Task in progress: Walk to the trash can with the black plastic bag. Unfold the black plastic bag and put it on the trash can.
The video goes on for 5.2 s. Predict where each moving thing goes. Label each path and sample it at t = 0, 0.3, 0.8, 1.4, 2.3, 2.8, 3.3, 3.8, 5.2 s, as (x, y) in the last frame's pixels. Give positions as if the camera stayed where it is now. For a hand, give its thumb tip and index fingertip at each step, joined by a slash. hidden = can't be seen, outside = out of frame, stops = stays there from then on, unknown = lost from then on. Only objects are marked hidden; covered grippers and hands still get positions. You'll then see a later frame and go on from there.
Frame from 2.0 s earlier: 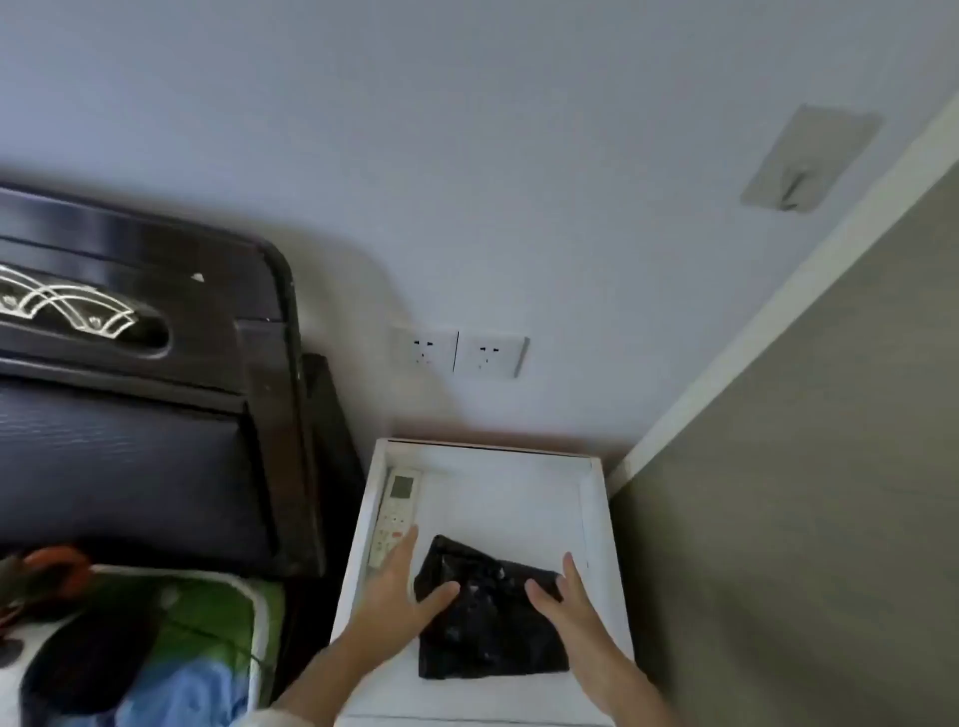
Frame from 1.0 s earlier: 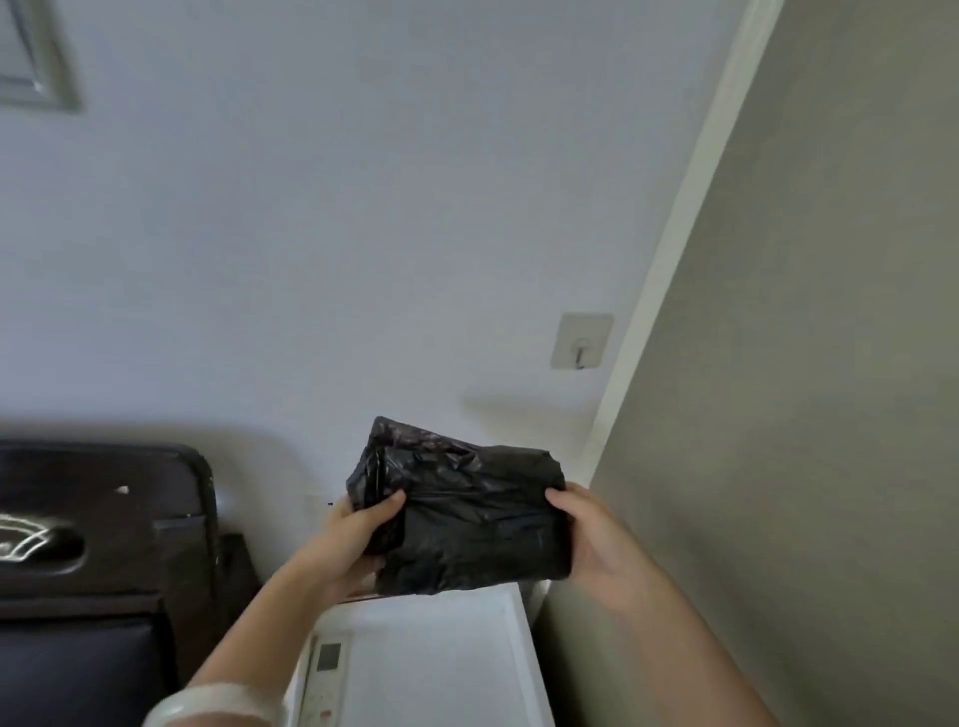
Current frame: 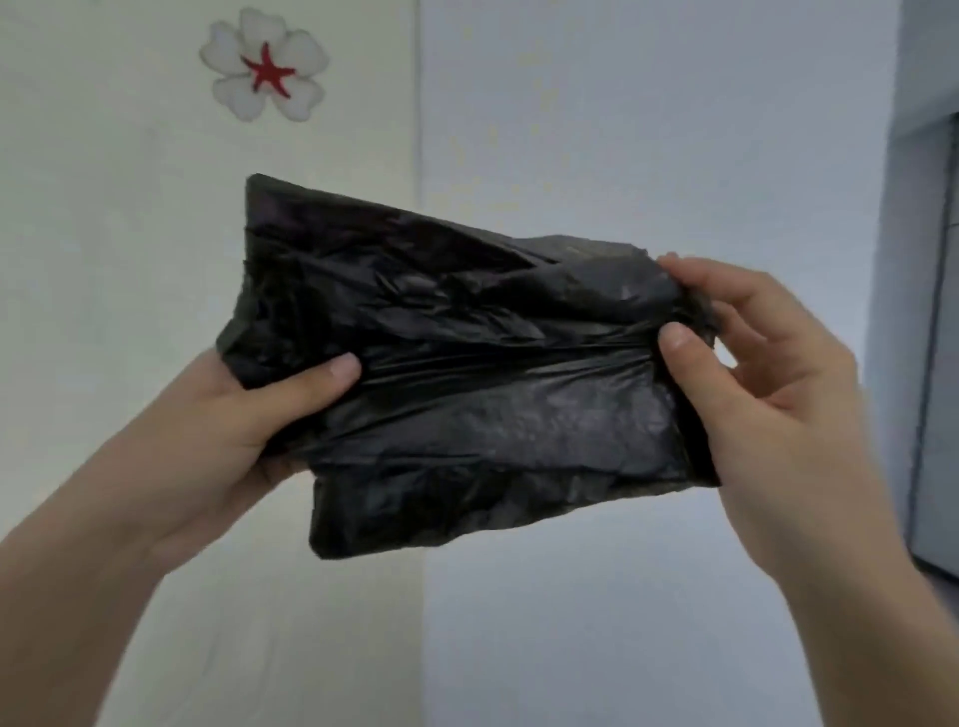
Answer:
black plastic bag: (472, 372) (913, 427) outside outside outside outside outside outside outside
left hand: (359, 386)/(366, 312) (828, 404)/(818, 376) outside outside outside outside outside outside outside
right hand: (658, 327)/(651, 272) outside outside outside outside outside outside outside outside

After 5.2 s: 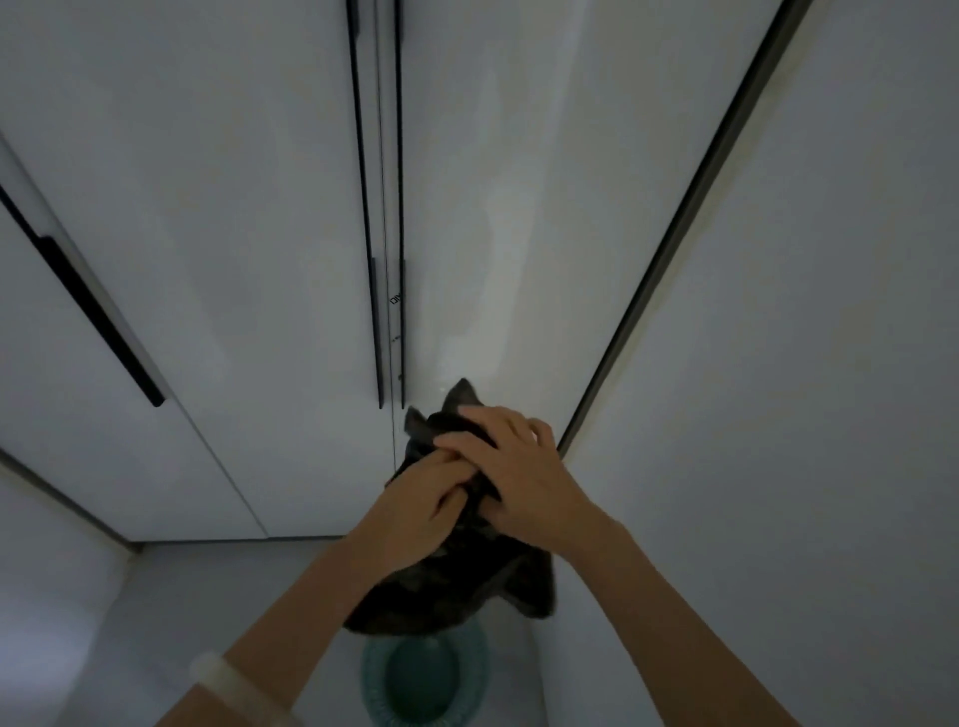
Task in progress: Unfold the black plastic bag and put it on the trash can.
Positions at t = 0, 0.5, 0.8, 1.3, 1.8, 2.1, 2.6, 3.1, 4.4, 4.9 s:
black plastic bag: (457, 547) (440, 550) (446, 584) (453, 621) (442, 674) (402, 684) (395, 664) (422, 649) hidden (427, 666)
left hand: (460, 477)/(488, 475) (338, 491)/(332, 491) unknown
right hand: (477, 487)/(444, 430) (568, 467)/(571, 478) unknown

